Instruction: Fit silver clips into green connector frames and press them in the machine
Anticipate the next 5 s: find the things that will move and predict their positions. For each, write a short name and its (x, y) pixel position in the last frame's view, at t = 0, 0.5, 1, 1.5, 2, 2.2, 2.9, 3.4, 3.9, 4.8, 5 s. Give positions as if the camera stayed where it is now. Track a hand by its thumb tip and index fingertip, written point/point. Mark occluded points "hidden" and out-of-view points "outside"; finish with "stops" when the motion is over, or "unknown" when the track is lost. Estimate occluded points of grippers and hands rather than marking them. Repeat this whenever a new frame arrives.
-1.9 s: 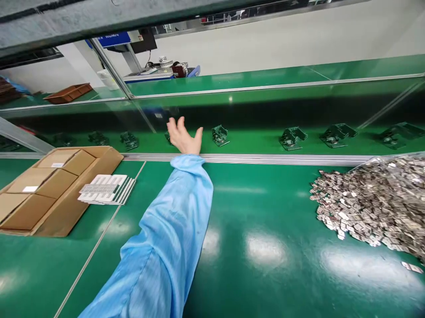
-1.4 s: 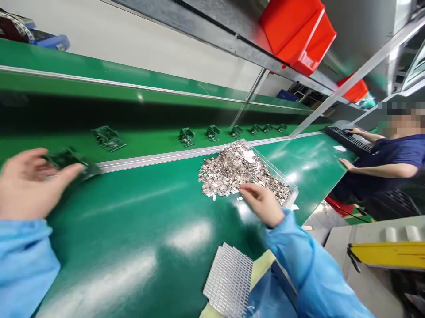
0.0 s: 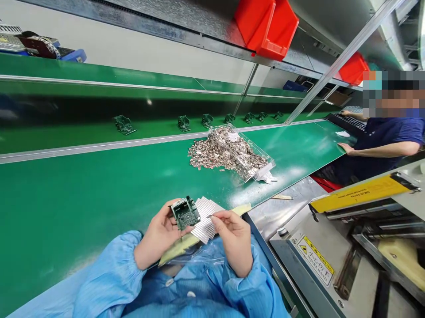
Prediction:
green connector frame: (185, 213) (189, 224) (190, 226) (188, 230) (193, 237) (203, 245) (218, 207) (217, 205) (214, 206) (225, 222) (260, 261)
silver clip: (210, 216) (197, 228) hidden hidden hidden hidden hidden hidden hidden hidden hidden
left hand: (192, 229)/(183, 204) (191, 237)/(190, 211) (188, 232)/(191, 213) (189, 234)/(192, 216) (193, 240)/(197, 223) (204, 248)/(207, 232) (222, 214)/(216, 198) (221, 212)/(215, 198) (213, 211)/(213, 197) (222, 228)/(226, 209) (241, 261)/(253, 228)
right hand: (213, 217)/(213, 217) (197, 227)/(195, 229) (196, 226)/(196, 228) (191, 230)/(200, 230) (197, 240)/(209, 241) (204, 247)/(218, 251) (211, 234)/(204, 248) (208, 237)/(210, 251) (232, 226)/(228, 223) (230, 242)/(244, 206) (280, 305)/(283, 246)

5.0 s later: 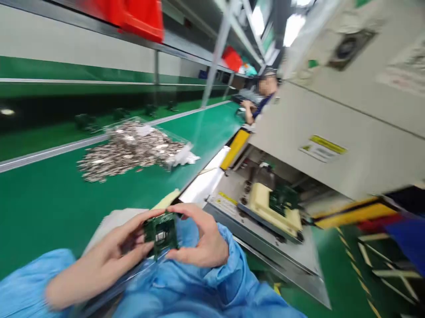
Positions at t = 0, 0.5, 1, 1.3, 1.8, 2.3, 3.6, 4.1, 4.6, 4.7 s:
green connector frame: (161, 233) (340, 225) (283, 201) stops
green connector frame: (284, 200) (287, 199) (195, 224) (204, 221) (208, 215) (154, 200) outside stops
left hand: (153, 244)/(163, 208) (296, 213)/(292, 183) (203, 231)/(206, 205) (207, 233)/(213, 208) (210, 227)/(218, 205) (135, 219)/(147, 187) unknown
right hand: (170, 258)/(174, 209) (351, 238)/(373, 231) (291, 206)/(294, 190) (320, 238)/(325, 231) (329, 267)/(322, 272) unknown

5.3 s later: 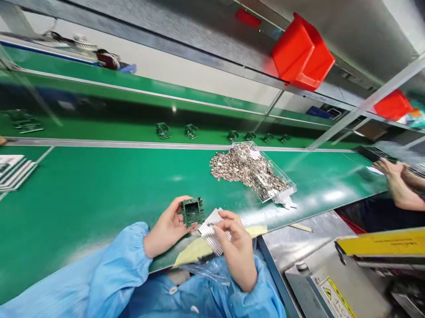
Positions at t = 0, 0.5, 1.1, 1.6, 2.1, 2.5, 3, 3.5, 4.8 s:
green connector frame: (193, 211) (194, 222) (193, 224) (196, 234) (226, 209) (238, 217) (235, 213) (238, 218) (306, 299)
silver clip: (211, 225) (202, 224) hidden hidden hidden hidden hidden hidden hidden
left hand: (198, 225)/(192, 202) (193, 231)/(196, 210) (192, 224)/(193, 214) (195, 232)/(197, 220) (229, 215)/(225, 200) (241, 225)/(237, 211) (238, 218)/(234, 205) (233, 223)/(237, 209) (284, 288)/(297, 258)
right hand: (218, 224)/(215, 229) (200, 223)/(199, 226) (196, 226)/(202, 225) (201, 235)/(206, 236) (243, 253)/(231, 260) (221, 252)/(212, 267) (218, 259)/(224, 272) (241, 225)/(237, 224) outside/(332, 292)

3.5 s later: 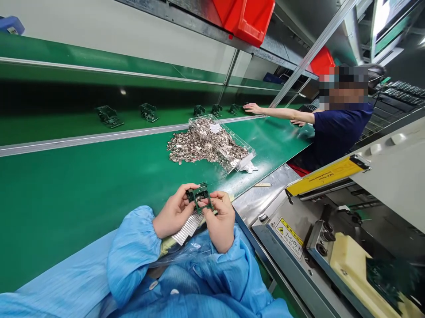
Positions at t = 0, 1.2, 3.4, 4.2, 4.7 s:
green connector frame: (392, 283) (392, 283) (98, 139) (100, 117) (100, 117)
green connector frame: (200, 197) (257, 252) hidden hidden hidden
green connector frame: hidden hidden hidden outside (54, 152)
left hand: (196, 203)/(199, 188) (241, 249)/(252, 217) (111, 138)/(92, 127) outside (81, 156)/(64, 142)
right hand: (203, 203)/(200, 203) (271, 306)/(276, 238) (219, 182)/(216, 180) (195, 151)/(198, 152) (198, 154)/(199, 156)

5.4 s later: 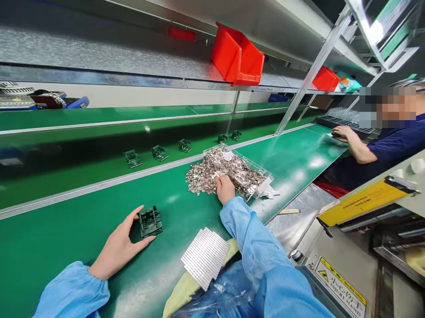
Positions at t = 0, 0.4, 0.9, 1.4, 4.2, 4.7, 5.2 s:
green connector frame: (150, 223) (181, 212) (212, 240) (215, 244) hidden hidden hidden
silver clip: (216, 178) (231, 201) (224, 247) hidden hidden hidden hidden
left hand: (150, 233)/(141, 209) (192, 227)/(178, 213) (217, 256)/(209, 228) (215, 256)/(213, 232) unknown
right hand: (217, 179)/(215, 182) (234, 201)/(229, 198) (226, 247)/(226, 247) (217, 246)/(218, 250) unknown

